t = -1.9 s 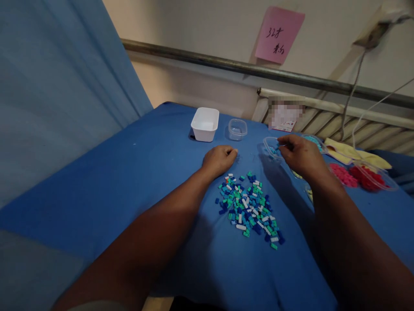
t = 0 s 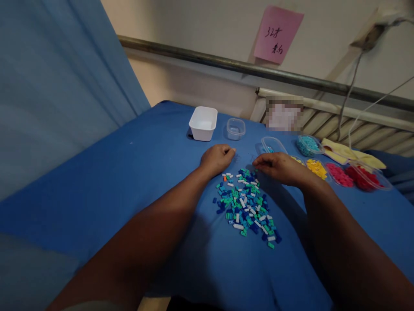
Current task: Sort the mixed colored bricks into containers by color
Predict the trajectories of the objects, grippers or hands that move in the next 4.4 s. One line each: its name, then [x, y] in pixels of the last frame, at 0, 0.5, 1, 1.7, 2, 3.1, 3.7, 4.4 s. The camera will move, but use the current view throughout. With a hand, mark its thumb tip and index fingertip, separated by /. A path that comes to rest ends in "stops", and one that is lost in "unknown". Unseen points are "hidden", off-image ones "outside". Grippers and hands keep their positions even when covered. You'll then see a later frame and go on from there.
small light blue brick: hidden hidden hidden hidden [230, 182] [276, 149] hidden hidden
right hand: [259, 169]/[252, 169] [255, 175]/[246, 175] [257, 165]/[251, 160] [232, 182]/[226, 184] [236, 181]/[230, 181] [279, 154]/[275, 152] [257, 164]/[250, 164] [218, 195]/[219, 194]

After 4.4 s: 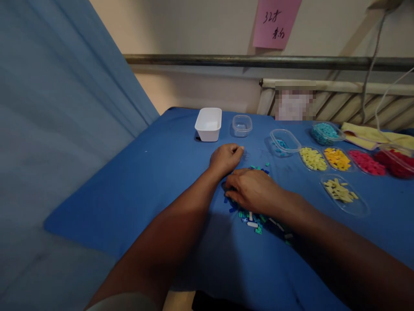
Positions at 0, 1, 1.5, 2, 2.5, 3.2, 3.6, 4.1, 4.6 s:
small light blue brick: [226, 191] [276, 139] hidden hidden hidden hidden hidden hidden hidden
small light blue brick: hidden hidden hidden [252, 173] [291, 137] hidden hidden hidden hidden
small light blue brick: hidden hidden hidden hidden hidden hidden [222, 186] [284, 133] hidden
right hand: [229, 193]/[230, 191] [277, 142]/[274, 141] [256, 167]/[254, 168] [252, 173]/[254, 173] [295, 135]/[290, 131] [230, 191]/[229, 194] [229, 190]/[225, 190] [287, 134]/[282, 132] [294, 195]/[283, 194]

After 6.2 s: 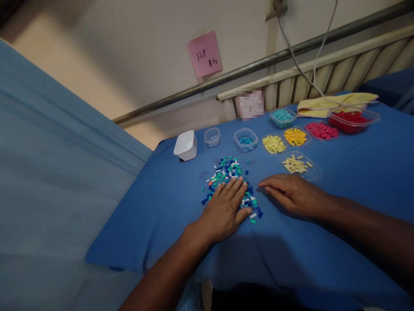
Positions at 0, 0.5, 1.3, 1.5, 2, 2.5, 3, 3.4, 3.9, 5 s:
small light blue brick: hidden hidden hidden [229, 167] [223, 157] [240, 142] hidden hidden hidden hidden
left hand: [253, 211]/[248, 185] [235, 185]/[230, 169] [226, 166]/[229, 165] [229, 168]/[233, 170] [223, 158]/[223, 157] [240, 143]/[244, 144] [232, 164]/[238, 162] [233, 169]/[239, 166] [233, 172]/[236, 172] [236, 182]/[237, 176]
right hand: [267, 190]/[258, 189] [256, 224]/[239, 209] [259, 190]/[255, 193] stops

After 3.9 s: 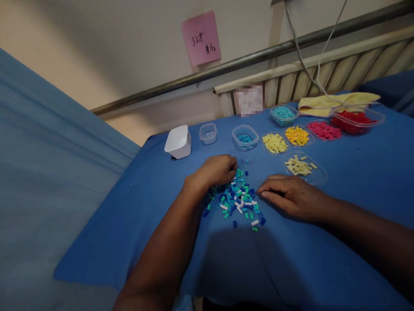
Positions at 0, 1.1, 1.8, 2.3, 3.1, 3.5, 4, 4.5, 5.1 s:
small light blue brick: hidden hidden [237, 165] [241, 142] hidden hidden hidden hidden hidden
small light blue brick: hidden hidden hidden hidden hidden hidden hidden [244, 175] [242, 136]
left hand: [231, 173]/[234, 173] [235, 184]/[236, 178] [234, 171]/[238, 169] [239, 147]/[242, 145] [239, 182]/[242, 183] [240, 182]/[251, 185] [236, 182]/[240, 181] [236, 179]/[241, 181] [238, 141]/[242, 140]

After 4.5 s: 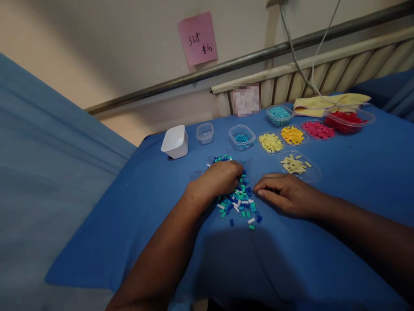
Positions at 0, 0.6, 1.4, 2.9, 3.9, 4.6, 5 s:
small light blue brick: [241, 175] [239, 136] hidden hidden hidden hidden hidden
left hand: [233, 178]/[238, 180] [234, 141]/[239, 140] [245, 168]/[251, 169] [211, 180]/[218, 181] [219, 187]/[223, 186] [218, 187]/[223, 185] [220, 186]/[223, 189]

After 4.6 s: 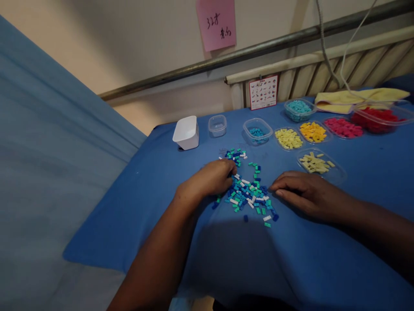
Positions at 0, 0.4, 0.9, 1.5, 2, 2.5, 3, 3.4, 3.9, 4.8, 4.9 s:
small light blue brick: hidden [236, 177] [242, 147] hidden hidden hidden hidden hidden hidden hidden hidden
small light blue brick: hidden hidden hidden hidden [236, 165] [240, 150] [254, 135] hidden hidden hidden hidden
left hand: [230, 180]/[235, 178] [232, 179]/[236, 182] [239, 150]/[243, 148] [238, 147]/[240, 148] [234, 165]/[237, 165] [239, 152]/[241, 150] [252, 137]/[252, 138] [237, 182]/[240, 184] [235, 182]/[239, 182] [234, 178]/[238, 179] [238, 181]/[241, 182]
right hand: [278, 194]/[270, 194] [277, 193]/[271, 195] [277, 192]/[270, 194] [277, 191]/[270, 194] [277, 192]/[270, 194] [277, 192]/[270, 194] [278, 193]/[272, 195] [271, 211]/[262, 207] [269, 198]/[260, 197] [263, 225]/[243, 205] [261, 224]/[243, 200]

